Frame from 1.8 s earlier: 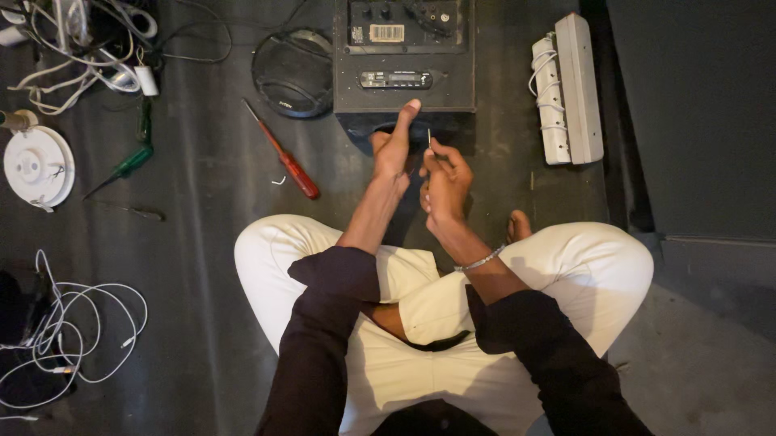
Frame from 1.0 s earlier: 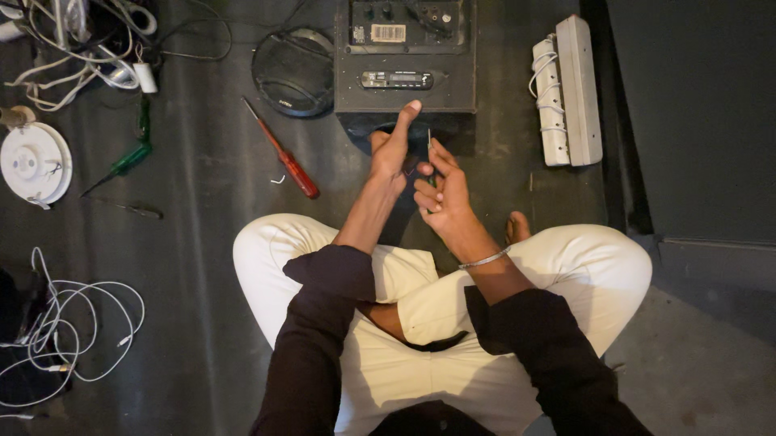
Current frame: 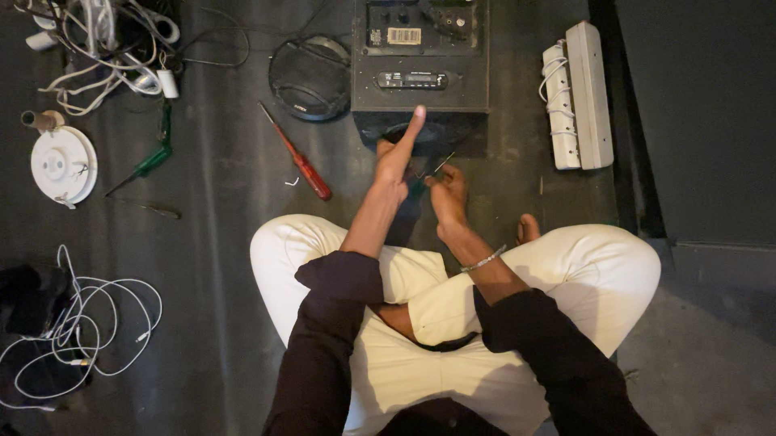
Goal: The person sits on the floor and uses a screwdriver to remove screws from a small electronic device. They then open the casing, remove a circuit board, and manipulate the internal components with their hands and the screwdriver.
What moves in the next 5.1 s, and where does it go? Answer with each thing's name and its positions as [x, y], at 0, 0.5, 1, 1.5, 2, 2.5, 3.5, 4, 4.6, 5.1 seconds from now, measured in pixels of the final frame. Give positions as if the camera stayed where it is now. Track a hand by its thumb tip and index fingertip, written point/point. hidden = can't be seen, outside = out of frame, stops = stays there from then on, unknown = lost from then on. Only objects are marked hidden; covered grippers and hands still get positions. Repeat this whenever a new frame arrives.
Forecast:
black speaker box with control panel: [421, 61] [421, 61] [423, 65] [430, 68] [426, 72] [426, 78] [428, 88] stops
green-handled screwdriver: [430, 174] [432, 180] [432, 180] [432, 180] [433, 178] [435, 177] [453, 90] [456, 92] [444, 97] [441, 96]
left hand: [422, 112]/[407, 131] [395, 108]/[337, 123] [375, 102]/[357, 97] [395, 127]/[386, 134] [414, 119]/[407, 87] [416, 129]/[408, 101] [435, 139]/[420, 119] stops
right hand: [426, 177]/[438, 161] [445, 129]/[460, 100] [449, 128]/[465, 103] [493, 107]/[503, 86] [427, 202]/[420, 197] [441, 171]/[445, 155] [445, 97]/[466, 52] [447, 103]/[467, 59] [439, 110]/[454, 71] [434, 108]/[449, 66]

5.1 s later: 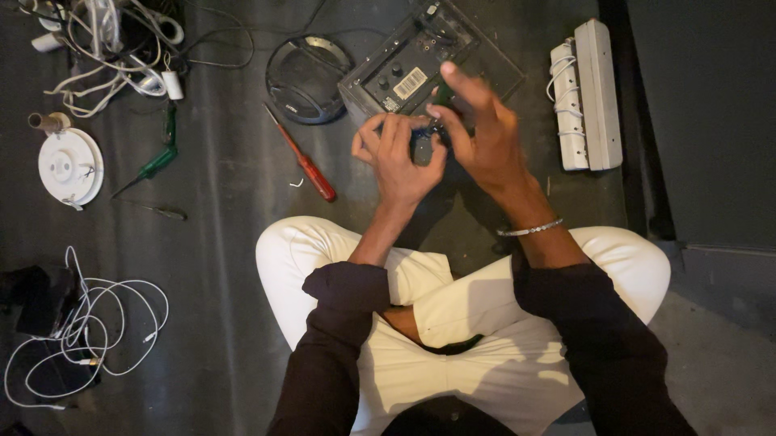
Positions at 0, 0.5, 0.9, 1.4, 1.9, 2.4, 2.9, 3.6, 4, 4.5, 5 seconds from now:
green-handled screwdriver: [441, 98] [443, 101] [434, 97] [436, 98] [441, 101] [427, 102] [430, 103] [422, 103] [434, 93] [425, 99] [426, 99]
left hand: [438, 139]/[424, 123] [423, 126]/[426, 114] [424, 120]/[425, 120] [430, 123]/[431, 117] [431, 124]/[424, 121] [431, 126]/[425, 119] [421, 126]/[421, 122] stops
right hand: [437, 110]/[451, 68] [429, 109]/[439, 80] [429, 105]/[434, 75] [434, 107]/[441, 78] [426, 108]/[443, 77] [436, 104]/[425, 80] [416, 118]/[433, 68] [414, 121]/[430, 78] [432, 103]/[442, 58] [425, 115]/[425, 65] [425, 114]/[433, 90]

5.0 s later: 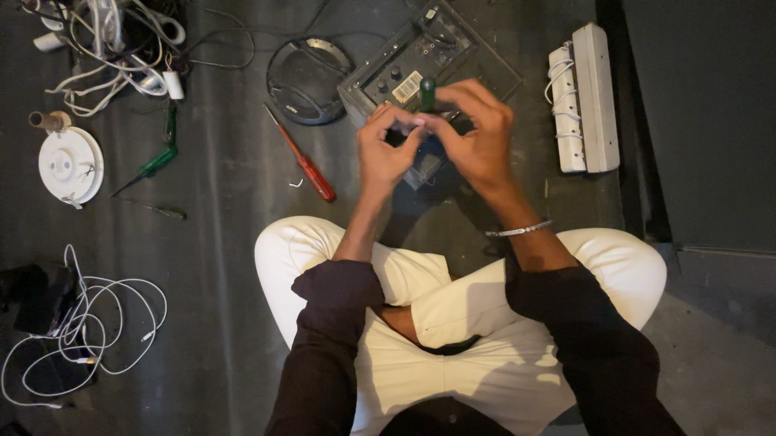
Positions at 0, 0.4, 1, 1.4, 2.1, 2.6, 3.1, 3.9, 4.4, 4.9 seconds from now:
green-handled screwdriver: [427, 103] [423, 103] [427, 103] [426, 99] [431, 96] [442, 92] [486, 65] [466, 87] [464, 90] [465, 104]
left hand: [425, 128]/[415, 124] [423, 126]/[418, 123] [425, 125]/[416, 118] [425, 123]/[420, 116] [426, 123]/[422, 113] [420, 117]/[422, 103] [458, 168]/[433, 107] [426, 173]/[429, 115] [441, 163]/[434, 114] [424, 175]/[419, 115]
right hand: [425, 117]/[433, 94] [436, 114]/[427, 87] [425, 121]/[425, 99] [430, 113]/[429, 86] [434, 110]/[435, 94] [437, 106]/[434, 81] [480, 74]/[481, 57] [461, 104]/[471, 92] [462, 102]/[477, 98] [463, 111]/[473, 116]

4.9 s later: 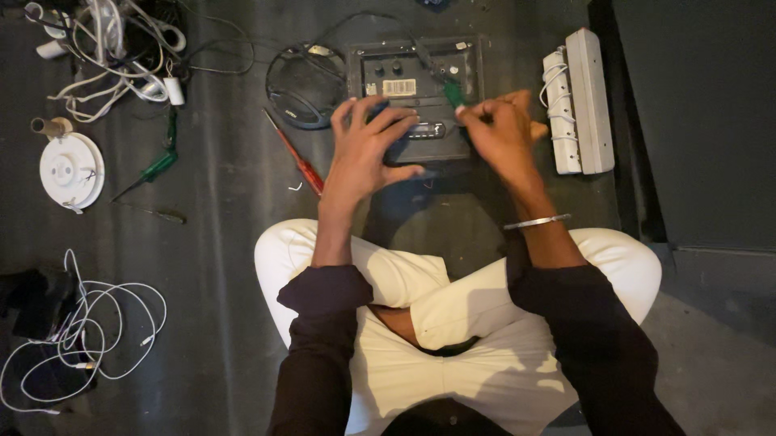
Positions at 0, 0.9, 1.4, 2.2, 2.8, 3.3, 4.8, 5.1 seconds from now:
green-handled screwdriver: [460, 107] [467, 82] [457, 89] [447, 100] [441, 107] [442, 102] [436, 106] [436, 105]
left hand: [420, 177]/[414, 118] [448, 153]/[431, 123] [448, 153]/[431, 121] [447, 154]/[429, 119] [433, 136]/[429, 118] [427, 129]/[435, 115] [430, 132]/[425, 121] [435, 130]/[426, 125]
right hand: [458, 113]/[468, 118] [458, 88]/[459, 85] [447, 97]/[450, 89] [432, 115]/[456, 105] [435, 121]/[442, 103] [437, 115]/[436, 99] [427, 113]/[446, 97] [439, 117]/[437, 95]

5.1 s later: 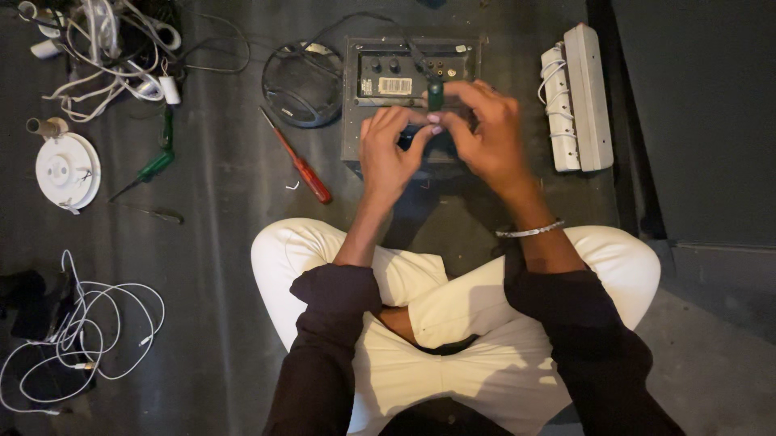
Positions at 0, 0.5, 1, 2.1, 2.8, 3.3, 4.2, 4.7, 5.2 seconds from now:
right hand: [439, 116]/[436, 93] [443, 110]/[443, 84] [433, 115]/[437, 83] [429, 124]/[438, 83] [447, 107]/[436, 72] [425, 123]/[431, 97] [421, 129]/[429, 92] [434, 117]/[436, 85] [424, 124]/[434, 88]

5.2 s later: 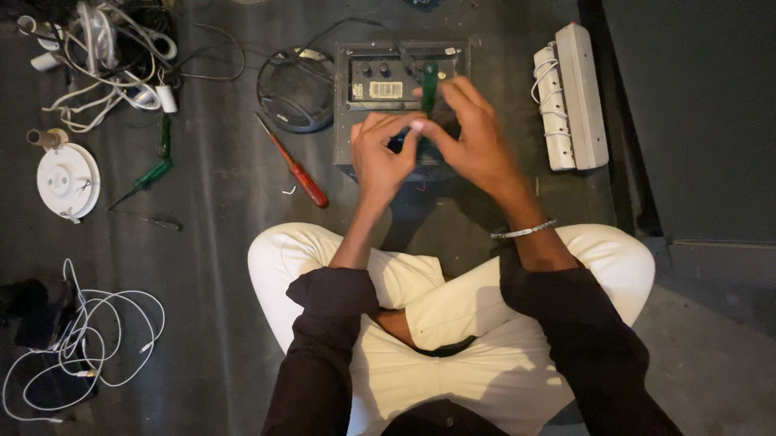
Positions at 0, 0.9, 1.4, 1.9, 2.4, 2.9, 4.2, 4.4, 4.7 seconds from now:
green-handled screwdriver: [428, 99] [433, 97] [423, 105] [434, 95] [458, 75] [446, 110] [439, 118] stops
left hand: [421, 127]/[420, 114] [426, 129]/[421, 116] [419, 131]/[415, 119] [413, 121]/[417, 105] [421, 145]/[420, 123] [419, 140]/[415, 117] [419, 138]/[400, 115] [419, 138]/[400, 114] [414, 147]/[394, 109]
right hand: [417, 126]/[426, 91] [432, 112]/[432, 81] [413, 127]/[422, 97] [432, 109]/[427, 77] [456, 86]/[456, 57] [434, 133]/[442, 116] [425, 143]/[439, 115] stops

